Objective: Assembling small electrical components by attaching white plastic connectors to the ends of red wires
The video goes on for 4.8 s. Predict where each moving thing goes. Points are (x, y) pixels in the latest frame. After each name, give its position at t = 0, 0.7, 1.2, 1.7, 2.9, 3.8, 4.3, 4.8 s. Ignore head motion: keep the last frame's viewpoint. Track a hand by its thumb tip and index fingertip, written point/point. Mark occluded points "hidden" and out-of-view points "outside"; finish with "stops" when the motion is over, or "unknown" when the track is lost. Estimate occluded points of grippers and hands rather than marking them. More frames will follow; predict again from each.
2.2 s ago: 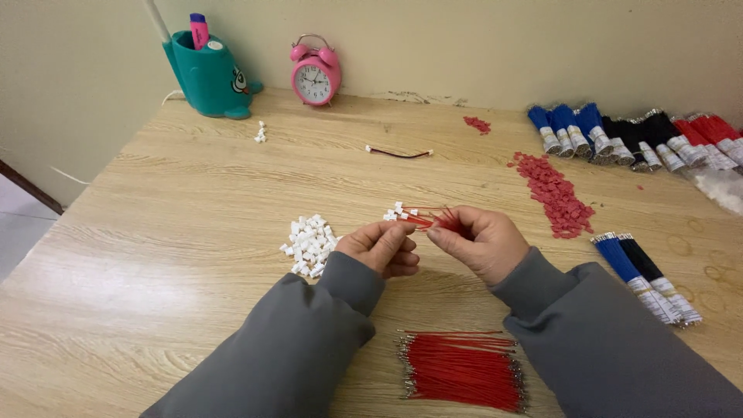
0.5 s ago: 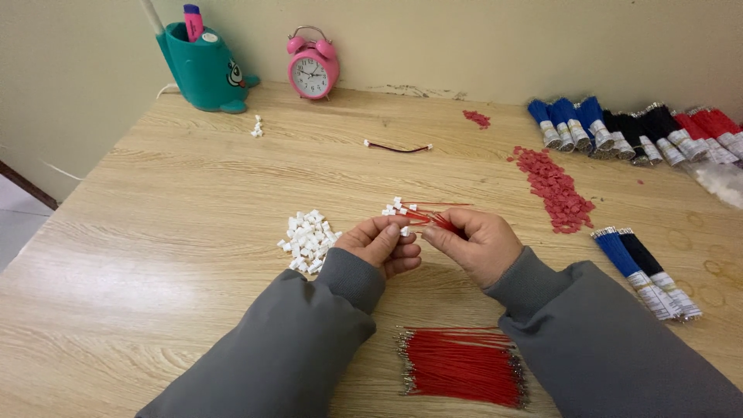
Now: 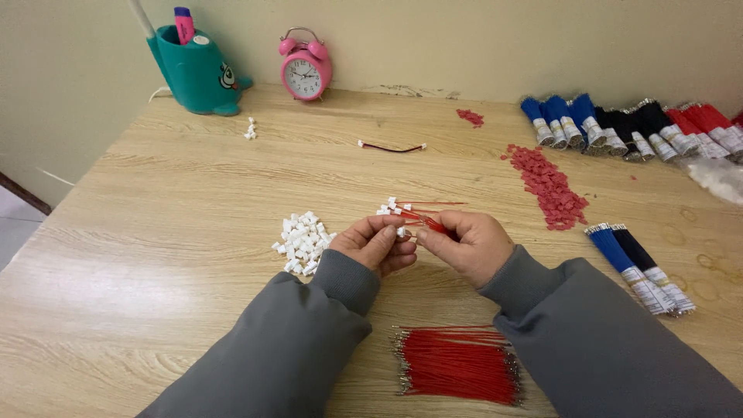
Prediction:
bunch of red wires: (434, 226) (431, 229) (422, 220) (451, 212) (419, 228) (423, 224) (426, 225) (427, 229)
white plastic connector: (402, 232) (403, 234) (386, 222) hidden hidden hidden hidden hidden
left hand: (394, 228)/(401, 222) (398, 230)/(405, 224) (381, 218)/(383, 208) (339, 244)/(332, 228) (386, 236)/(388, 219) (387, 230)/(397, 218) (391, 233)/(397, 218) (393, 236)/(404, 222)
right hand: (418, 232)/(420, 237) (413, 236)/(418, 243) (416, 222)/(416, 223) (441, 202)/(433, 197) (415, 231)/(411, 230) (411, 229)/(409, 229) (414, 231)/(412, 231) (414, 237)/(414, 238)

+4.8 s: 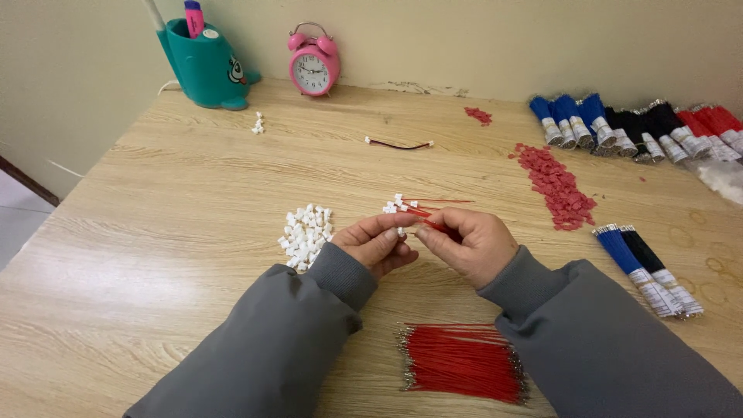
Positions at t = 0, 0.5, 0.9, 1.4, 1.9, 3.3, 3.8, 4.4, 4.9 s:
left hand: (399, 233)/(411, 219) (400, 233)/(410, 219) (398, 232)/(410, 219) (400, 234)/(408, 221) (403, 234)/(406, 222) (329, 228)/(329, 224) (354, 236)/(349, 229) (393, 230)/(396, 218) (396, 234)/(401, 220)

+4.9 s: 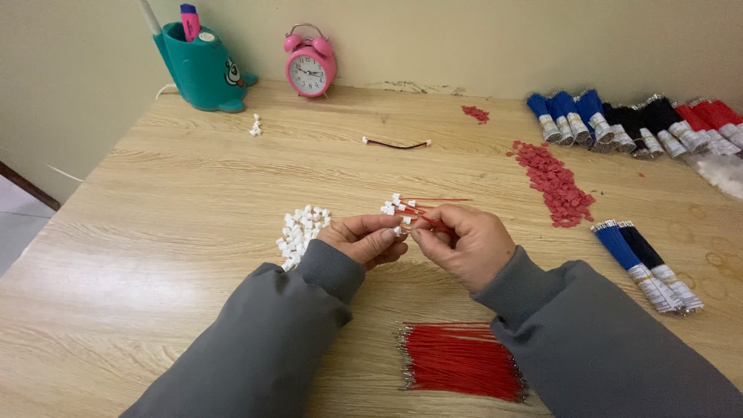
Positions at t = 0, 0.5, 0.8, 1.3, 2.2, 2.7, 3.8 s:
left hand: (394, 232)/(399, 219) (399, 233)/(400, 224) (332, 236)/(332, 212) (338, 268)/(335, 259) (402, 241)/(404, 236) (392, 230)/(393, 221) (386, 227)/(399, 224)
right hand: (417, 233)/(415, 226) (412, 238)/(408, 233) (428, 221)/(423, 215) (433, 212)/(428, 211) (407, 231)/(403, 221) (408, 237)/(406, 229) (409, 237)/(410, 231)

